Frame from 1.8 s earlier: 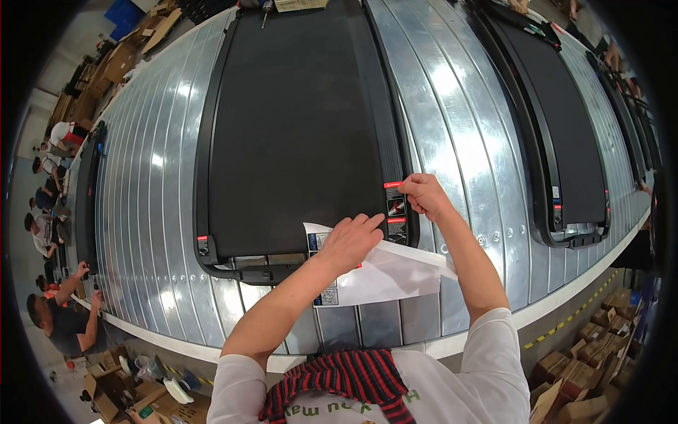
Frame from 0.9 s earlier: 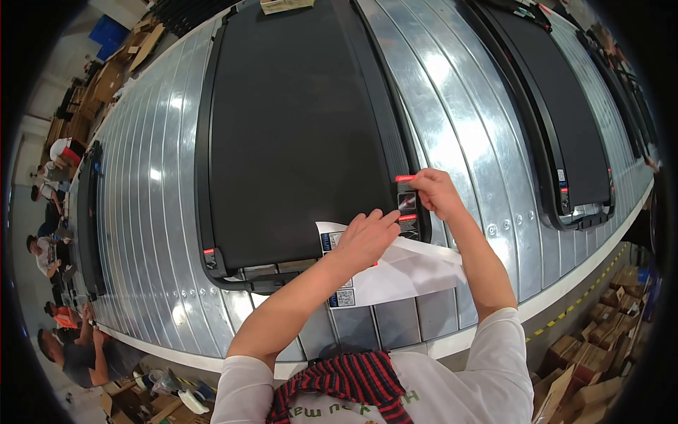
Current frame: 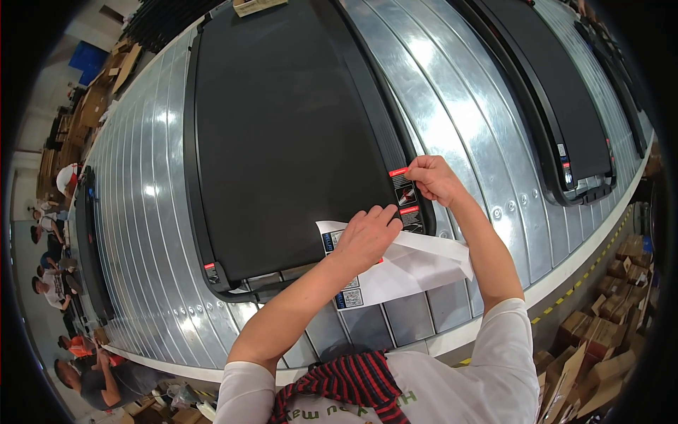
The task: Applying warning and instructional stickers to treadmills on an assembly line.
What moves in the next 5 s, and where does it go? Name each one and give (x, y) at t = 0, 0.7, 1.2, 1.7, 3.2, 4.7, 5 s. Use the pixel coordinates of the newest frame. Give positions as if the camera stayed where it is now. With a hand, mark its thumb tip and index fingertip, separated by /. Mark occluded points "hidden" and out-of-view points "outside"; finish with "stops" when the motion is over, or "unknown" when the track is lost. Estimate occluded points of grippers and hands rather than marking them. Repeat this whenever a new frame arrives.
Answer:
white sticker backing sheets: (394, 267) (388, 266) (387, 269) (213, 295) (145, 342) (161, 353) (170, 341)
red and black warning sticker: hidden hidden hidden (251, 344) (224, 395) (207, 377) (210, 368)
left hand: (380, 241)/(389, 230) (382, 236)/(389, 229) (377, 239)/(384, 232) (207, 326)/(212, 304) (189, 376)/(188, 363) (184, 363)/(185, 350) (189, 351)/(189, 340)
right hand: (407, 175)/(413, 177) (409, 177)/(410, 181) (402, 185)/(423, 141) (398, 187)/(407, 175) (204, 381)/(196, 371) (181, 384)/(174, 382) (191, 380)/(183, 380)

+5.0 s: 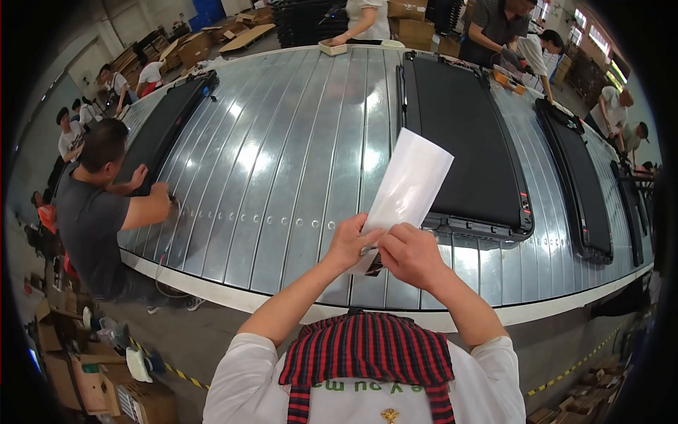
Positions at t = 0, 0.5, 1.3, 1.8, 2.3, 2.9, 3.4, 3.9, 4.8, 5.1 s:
white sticker backing sheets: (406, 196) (401, 247) (394, 241) (398, 239) (400, 235) (404, 234) (399, 236) (356, 262) (279, 327) (227, 344)
QR code sticker: (369, 249) (462, 179) (413, 180) stops
red and black warning sticker: (375, 266) (343, 257) hidden hidden hidden (373, 191) (369, 196) hidden hidden hidden
left hand: (380, 230)/(375, 225) (358, 243)/(361, 240) (379, 219)/(382, 219) (383, 218)/(387, 217) (387, 213)/(391, 212) (397, 206)/(399, 205) (396, 209)/(396, 208) (325, 252)/(331, 250) (254, 347)/(257, 337) (214, 365)/(215, 354)
right hand: (388, 250)/(383, 244) (467, 191)/(467, 194) (418, 189)/(419, 192) (419, 188)/(420, 191) (419, 188)/(421, 191) (420, 189)/(421, 192) (419, 191)/(421, 195) (406, 196)/(406, 189) (382, 211)/(394, 194) (271, 281)/(271, 260)

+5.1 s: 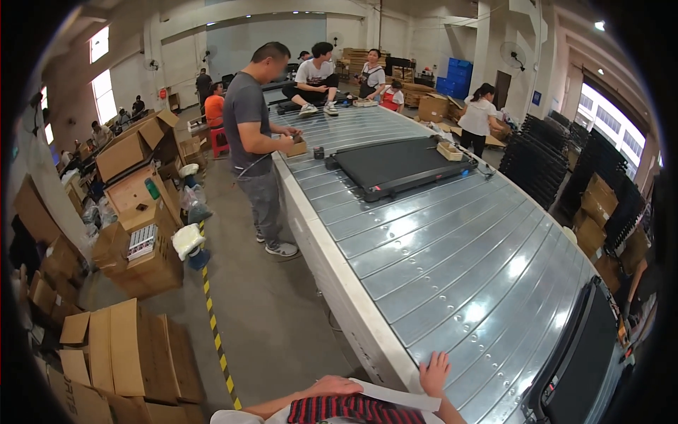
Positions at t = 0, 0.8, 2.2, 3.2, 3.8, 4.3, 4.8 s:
white sticker backing sheets: (390, 395) (332, 303) (335, 237) (338, 235) (344, 238) (338, 235) (347, 236)
left hand: (351, 397)/(362, 391) (305, 300)/(312, 297) (319, 228)/(320, 227) (320, 229)/(322, 227) (329, 230)/(332, 231) (329, 228)/(331, 228) (331, 224)/(333, 225)
right hand: (419, 367)/(435, 354) (390, 286)/(406, 277) (368, 251)/(385, 245) stops

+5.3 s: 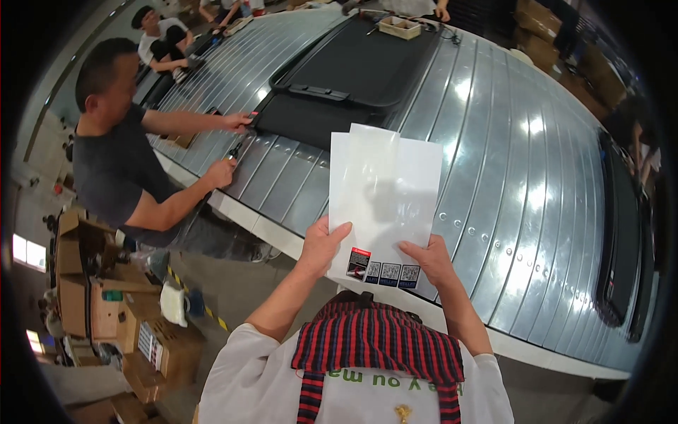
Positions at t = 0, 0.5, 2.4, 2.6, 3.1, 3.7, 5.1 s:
white sticker backing sheets: (381, 207) (374, 175) (332, 152) (329, 144) (334, 136) (361, 207) (332, 196)
red and black warning sticker: (358, 263) (370, 248) (341, 192) (327, 197) (378, 175) (432, 153) (403, 158)
left hand: (349, 226)/(352, 217) (350, 206)/(356, 199) (346, 174)/(353, 176) (343, 190)/(354, 187) (342, 179)/(352, 176) (327, 194)/(340, 191) (316, 180)/(321, 181)
right hand: (408, 242)/(403, 236) (411, 210)/(413, 203) (339, 200)/(337, 190) (341, 193)/(334, 183) (331, 195)/(325, 187) (438, 187)/(445, 176) (408, 164)/(410, 167)

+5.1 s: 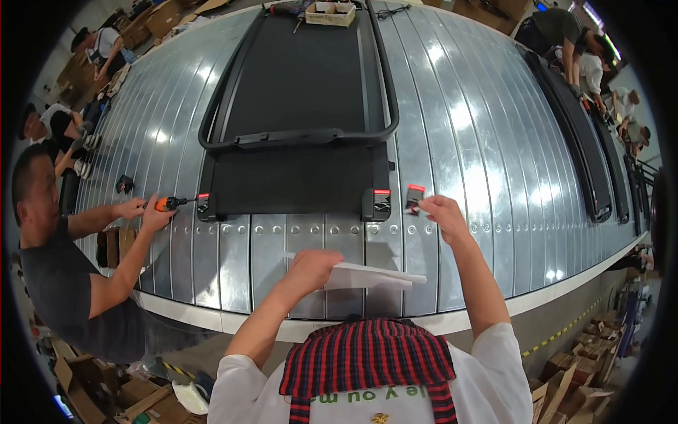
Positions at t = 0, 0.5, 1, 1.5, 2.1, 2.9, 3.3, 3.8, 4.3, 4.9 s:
white sticker backing sheets: (358, 276) (372, 230) (372, 234) (373, 233) (370, 233) (297, 218) (227, 220) (177, 236) (184, 260) (205, 307)
red and black warning sticker: (414, 199) (381, 176) (380, 175) (382, 175) (381, 175) (385, 168) stops
left hand: (330, 264)/(336, 263) (350, 217)/(355, 214) (351, 214)/(355, 212) (356, 212)/(360, 210) (360, 208)/(365, 206) (279, 246)/(282, 231) (236, 287)/(245, 258) (213, 277)/(221, 261) (213, 300)/(219, 280) (233, 332)/(239, 318)
right hand: (422, 205)/(421, 205) (385, 178)/(387, 180) (385, 177)/(388, 180) (386, 178)/(388, 180) (386, 183)/(401, 170) (353, 244)/(348, 229) (294, 245)/(299, 223) (234, 293)/(233, 282) (237, 305)/(233, 297) (256, 328)/(257, 328)

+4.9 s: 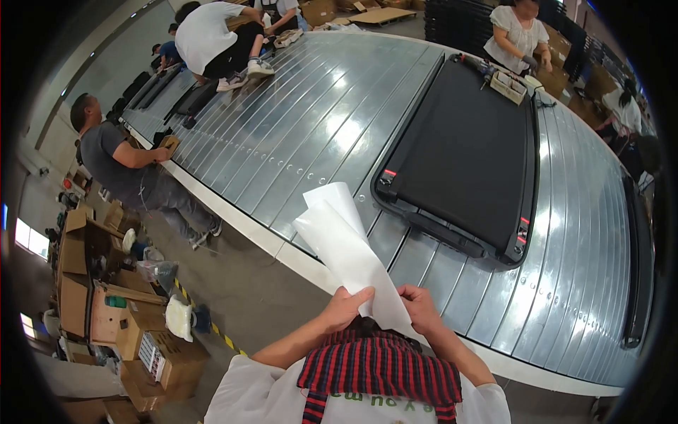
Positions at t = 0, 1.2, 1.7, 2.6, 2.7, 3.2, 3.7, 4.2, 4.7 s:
white sticker backing sheets: (353, 254) (366, 181) (385, 198) (362, 227) (367, 218) (376, 211) (377, 215) stops
QR code sticker: hidden (330, 209) (325, 217) (407, 172) (403, 172) (402, 176) stops
left hand: (370, 288)/(377, 281) (351, 219)/(356, 215) (344, 227)/(348, 224) (352, 197)/(357, 199) (358, 192)/(363, 194) (371, 187)/(374, 186) (373, 187)/(375, 186) (374, 188)/(377, 187) (380, 186)/(383, 187)
right hand: (392, 295)/(388, 297) (342, 212)/(343, 207) (337, 221)/(337, 214) (413, 172)/(413, 177) stops

